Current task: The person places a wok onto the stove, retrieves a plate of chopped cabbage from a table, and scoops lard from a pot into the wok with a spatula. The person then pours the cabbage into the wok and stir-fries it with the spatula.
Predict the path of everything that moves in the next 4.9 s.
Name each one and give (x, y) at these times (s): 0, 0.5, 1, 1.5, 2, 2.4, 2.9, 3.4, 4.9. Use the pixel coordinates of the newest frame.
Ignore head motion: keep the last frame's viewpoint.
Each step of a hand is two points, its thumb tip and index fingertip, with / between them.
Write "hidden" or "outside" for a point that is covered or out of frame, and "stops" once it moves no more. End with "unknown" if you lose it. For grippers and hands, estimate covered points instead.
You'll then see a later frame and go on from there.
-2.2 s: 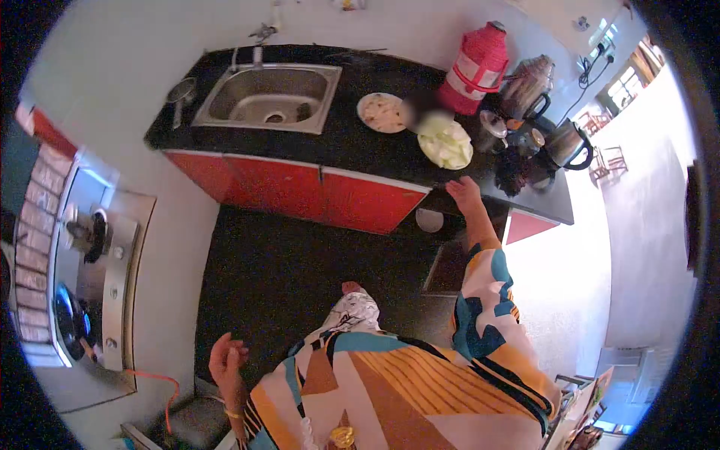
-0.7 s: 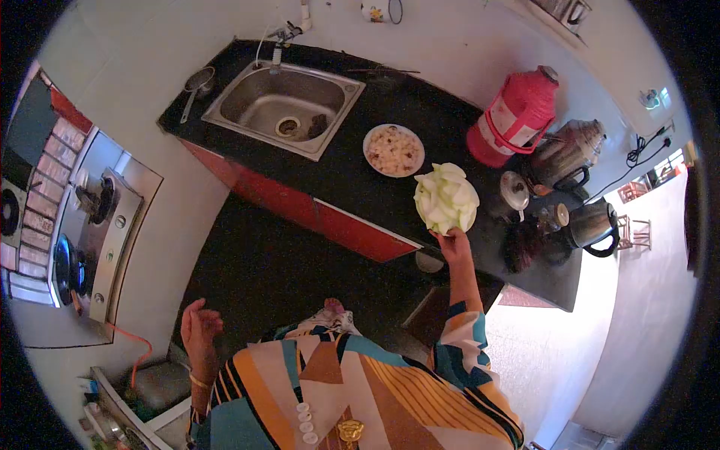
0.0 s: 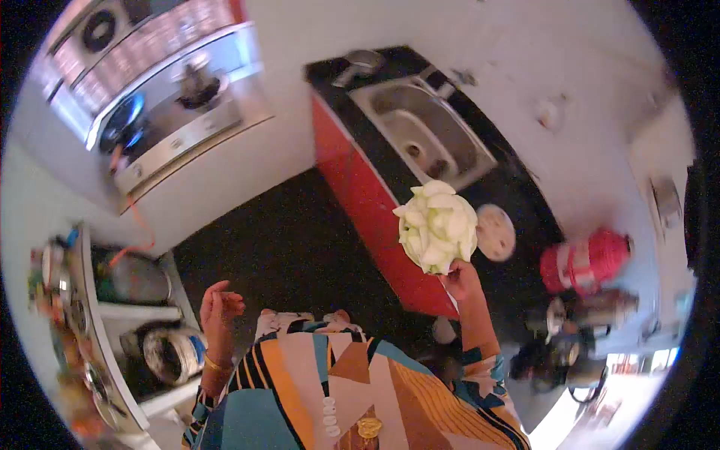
white plate with printed motif: (438, 232) (206, 155) (111, 121) (122, 113) (112, 116) (103, 116) (103, 118) (89, 262) (98, 296)
chopped cabbage: (436, 226) (213, 147) (114, 117) (126, 111) (118, 128) stops
metal spatula with dark handle: hidden (131, 134) (131, 134) (131, 134) (131, 134) (131, 134) (131, 134) (131, 134) (134, 110)
left hand: (214, 292)/(226, 284) (127, 370)/(128, 360) (139, 405)/(138, 399) (103, 333)/(104, 331) (97, 318)/(99, 318) (101, 321)/(103, 322) (95, 317)/(96, 316) (89, 281)/(95, 273) (109, 309)/(110, 309)
right hand: (448, 269)/(444, 253) (227, 167)/(222, 159) (120, 123)/(119, 130) (127, 115)/(127, 116) (112, 109)/(109, 107) (101, 108)/(96, 107) (107, 112)/(107, 111) (88, 240)/(94, 243) (119, 92)/(121, 98)

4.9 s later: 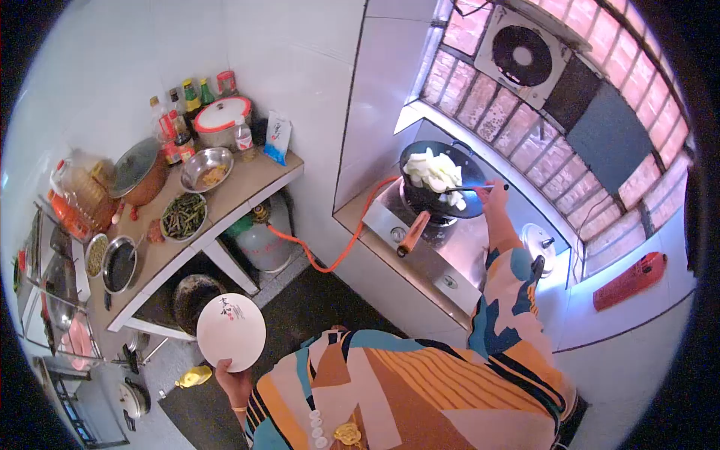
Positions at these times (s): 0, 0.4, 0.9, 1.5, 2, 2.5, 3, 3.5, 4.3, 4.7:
white plate with printed motif: (231, 332) (236, 338) (232, 375) (224, 360) (222, 350) (224, 341) (228, 347) (231, 343) (238, 331) (237, 330)
metal spatula with dark handle: (467, 188) (478, 170) (477, 191) (466, 174) (431, 196) (453, 185) (474, 187) (478, 177) (480, 173) (471, 190)
left hand: (228, 361)/(226, 344) (235, 365)/(236, 351) (238, 401)/(234, 388) (225, 385)/(222, 372) (218, 375)/(218, 362) (219, 366)/(219, 353) (226, 371)/(224, 356) (228, 369)/(227, 355) (231, 358)/(230, 343) (230, 358)/(228, 343)
right hand: (495, 178)/(487, 182) (505, 153)/(498, 161) (491, 167)/(489, 176) (486, 171)/(483, 169) (435, 213)/(428, 205) (459, 180)/(460, 177) (489, 176)/(487, 177) (492, 151)/(491, 157) (510, 156)/(501, 163) (492, 162)/(487, 173)

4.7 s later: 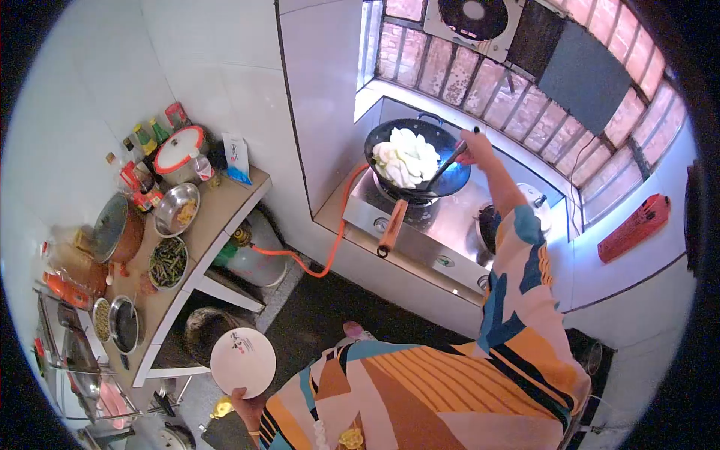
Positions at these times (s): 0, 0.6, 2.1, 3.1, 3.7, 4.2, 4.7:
white plate with printed motif: (243, 362) (243, 364) (245, 364) (234, 387) (225, 369) (264, 365) (303, 420)
chopped cabbage: (405, 157) (408, 158) (405, 160) (396, 166) (418, 166) (420, 159) (428, 187)
metal spatula with dark handle: (447, 163) (449, 146) (450, 145) (421, 144) (474, 165) (444, 133) (456, 194)
left hand: (243, 391)/(239, 376) (243, 392)/(239, 376) (246, 392)/(242, 376) (241, 412)/(234, 397) (226, 396)/(223, 379) (268, 395)/(260, 379) (310, 447)/(297, 428)
right hand: (461, 133)/(458, 145) (472, 140)/(465, 142) (461, 123)/(464, 123) (449, 134)/(445, 136) (482, 143)/(485, 150) (458, 133)/(454, 128) (474, 206)/(463, 202)

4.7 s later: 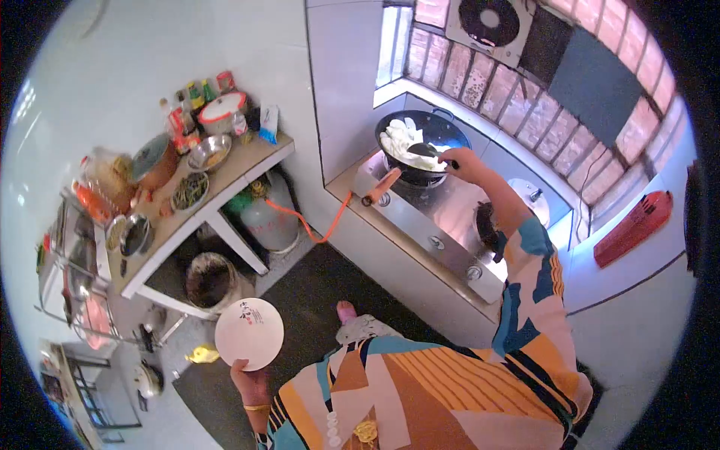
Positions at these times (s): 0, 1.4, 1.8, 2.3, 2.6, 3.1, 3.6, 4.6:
white plate with printed motif: (250, 334) (259, 388) (266, 384) (268, 381) (273, 389) (271, 389) (271, 391) (267, 394)
metal spatula with dark handle: (433, 154) (450, 135) (446, 145) (438, 126) (439, 139) (444, 136) (435, 143) (458, 131)
left hand: (245, 362)/(243, 343) (270, 411)/(260, 398) (279, 409)/(267, 396) (280, 406)/(268, 394) (286, 413)/(275, 401) (285, 413)/(273, 401) (286, 415)/(273, 403) (279, 416)/(270, 404)
right hand: (449, 168)/(439, 163) (446, 119)/(452, 117) (453, 119)/(455, 126) (446, 102)/(447, 109) (447, 102)/(450, 115) (448, 101)/(449, 110) (451, 130)/(448, 132) (451, 106)/(453, 108)

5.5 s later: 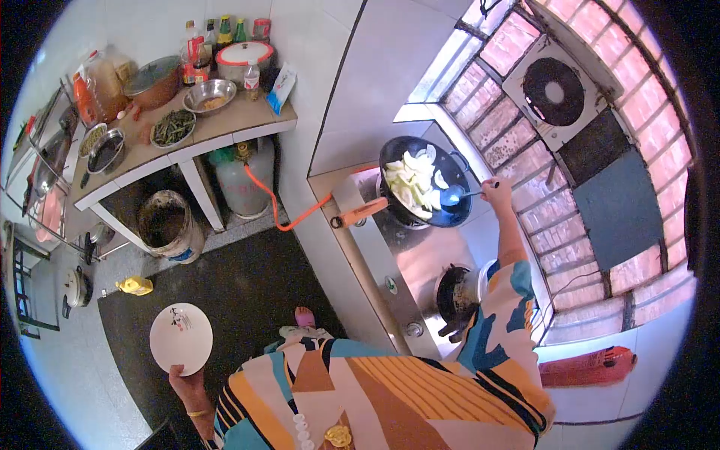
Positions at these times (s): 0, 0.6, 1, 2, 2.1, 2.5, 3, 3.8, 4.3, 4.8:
chopped cabbage: (414, 181) (413, 181) (414, 185) (417, 186) (419, 185) (420, 180) (412, 180) (419, 193) (427, 193) (429, 193)
metal spatula with dark handle: (465, 195) (472, 174) (441, 159) (439, 194) (461, 194) (461, 199) (459, 174) (463, 187) (451, 179) (437, 179)
right hand: (485, 185)/(484, 183) (499, 181)/(496, 173) (463, 163)/(459, 156) (452, 193)/(455, 191) (478, 174)/(481, 184) (482, 191)/(478, 198) (487, 166)/(484, 171) (480, 148)/(485, 163) (493, 167)/(481, 174) (470, 171)/(460, 175)

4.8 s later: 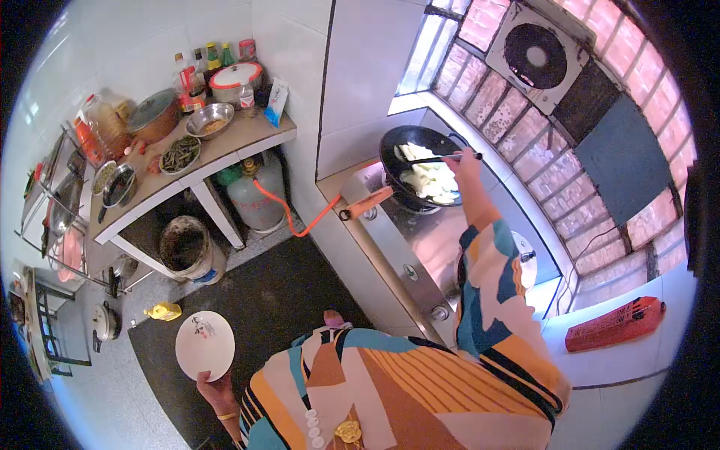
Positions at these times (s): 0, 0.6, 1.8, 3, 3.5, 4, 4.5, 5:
white plate with printed motif: (205, 346) (208, 349) (210, 358) (218, 333) (217, 337) (208, 353) (205, 352) (208, 370)
chopped cabbage: (430, 174) (418, 168) (423, 180) (420, 164) (411, 161) (411, 166) (412, 160) (412, 171)
metal spatula with dark handle: (434, 160) (453, 168) (454, 157) (450, 172) (458, 150) (453, 180) (457, 163) (444, 183)
left hand: (206, 372)/(202, 356) (210, 375)/(205, 360) (212, 384)/(207, 368) (216, 359)/(212, 344) (213, 363)/(214, 350) (208, 376)/(205, 362) (208, 378)/(204, 363) (213, 394)/(207, 381)
right hand: (465, 146)/(456, 152) (463, 141)/(462, 150) (461, 121)/(464, 129) (473, 164)/(469, 164) (478, 139)/(474, 139) (474, 149)/(472, 157) (480, 158)/(476, 159) (444, 167)/(444, 169)

